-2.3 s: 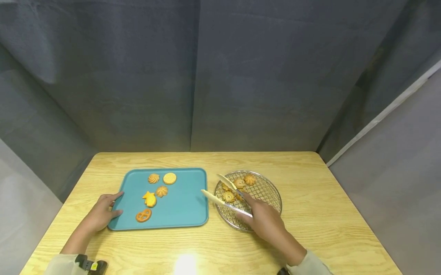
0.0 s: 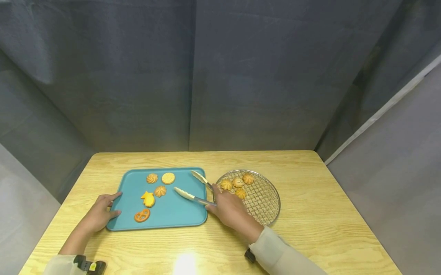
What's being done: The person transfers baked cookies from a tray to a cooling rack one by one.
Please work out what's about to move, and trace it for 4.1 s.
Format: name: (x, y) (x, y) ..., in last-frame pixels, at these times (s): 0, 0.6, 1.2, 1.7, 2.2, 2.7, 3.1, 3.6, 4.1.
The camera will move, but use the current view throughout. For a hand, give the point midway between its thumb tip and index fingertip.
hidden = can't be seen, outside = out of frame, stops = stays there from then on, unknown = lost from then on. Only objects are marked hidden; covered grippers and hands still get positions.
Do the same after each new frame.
metal tongs with cream tips: (201, 194) (198, 194) (193, 192) (188, 190) (185, 190) (187, 191) (191, 192) (197, 193) (201, 197)
flat round cookie: (168, 178) (168, 178) (168, 178) (168, 178) (169, 177) (170, 179) (174, 180) (178, 182) (182, 184)
right hand: (216, 193) (212, 195) (206, 194) (202, 192) (199, 191) (201, 192) (204, 194) (210, 196) (214, 199)

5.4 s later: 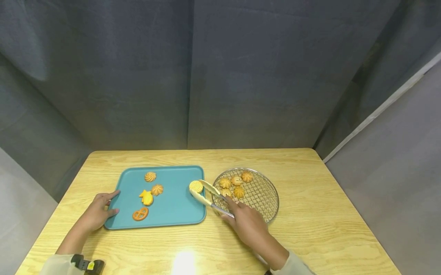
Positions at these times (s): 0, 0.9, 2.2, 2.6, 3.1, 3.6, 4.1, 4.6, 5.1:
metal tongs with cream tips: (217, 202) (238, 204) (270, 204) (271, 205) (271, 204) (263, 201) (251, 199) (237, 198) (225, 197)
flat round cookie: (196, 186) (217, 185) (251, 184) stops
right hand: (230, 204) (249, 206) (282, 209) (283, 210) (283, 209) (275, 205) (262, 203) (248, 201) (237, 199)

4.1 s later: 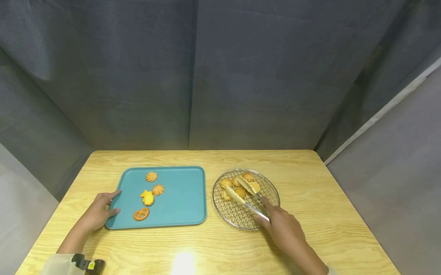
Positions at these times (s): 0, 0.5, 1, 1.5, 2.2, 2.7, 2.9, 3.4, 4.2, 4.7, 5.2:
metal tongs with cream tips: (252, 200) (238, 199) (226, 197) (213, 196) (195, 197) (184, 197) (181, 197) (173, 195) (171, 194) (173, 195) (177, 199)
right hand: (263, 204) (249, 202) (238, 200) (225, 198) (209, 199) (200, 198) (196, 198) (189, 196) (186, 195) (188, 197) (193, 200)

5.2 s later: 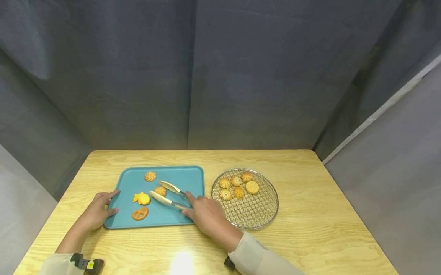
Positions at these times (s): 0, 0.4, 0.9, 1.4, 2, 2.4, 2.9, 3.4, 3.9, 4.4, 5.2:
metal tongs with cream tips: (176, 199) (182, 205) (197, 211) (207, 212) (226, 215) (238, 216) (247, 218) (253, 220) (256, 221) (248, 221) (242, 218)
ridged flower-shaped cookie: (161, 191) (164, 198) (178, 200) (188, 201) (206, 202) (218, 202) (226, 204) (233, 206) (235, 206) (227, 205) (225, 205)
left hand: (127, 197) (128, 197) (127, 197) (128, 197) (128, 198) (128, 197) (128, 198) (128, 198) (128, 198) (130, 194) (132, 189)
right hand: (192, 200) (198, 207) (211, 212) (221, 215) (239, 218) (251, 220) (258, 223) (264, 225) (267, 226) (261, 226) (255, 223)

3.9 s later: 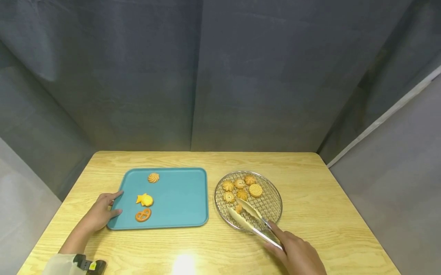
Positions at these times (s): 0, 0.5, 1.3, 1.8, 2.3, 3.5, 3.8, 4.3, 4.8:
metal tongs with cream tips: (260, 225) (252, 224) (245, 221) (234, 215) (221, 204) (187, 188) (182, 185) (172, 179) (173, 181)
ridged flower-shaped cookie: (238, 209) (230, 207) stops
left hand: (131, 198) (133, 195) (135, 190) stops
right hand: (270, 230) (265, 230) (259, 226) (248, 217) (235, 208) (201, 190) (196, 187) (187, 181) (186, 182)

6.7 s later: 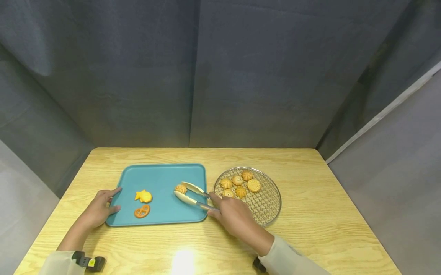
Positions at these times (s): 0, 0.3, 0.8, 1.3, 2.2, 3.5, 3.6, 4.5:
metal tongs with cream tips: (201, 199) (208, 204) (229, 211) (253, 218) (267, 224) (244, 219) (240, 220) (208, 214)
swirl cookie: (181, 189) (187, 192) (206, 196) (229, 199) (244, 205) stops
right hand: (216, 201) (223, 205) (243, 213) (264, 223) (278, 228) (258, 222) (253, 222) (223, 214)

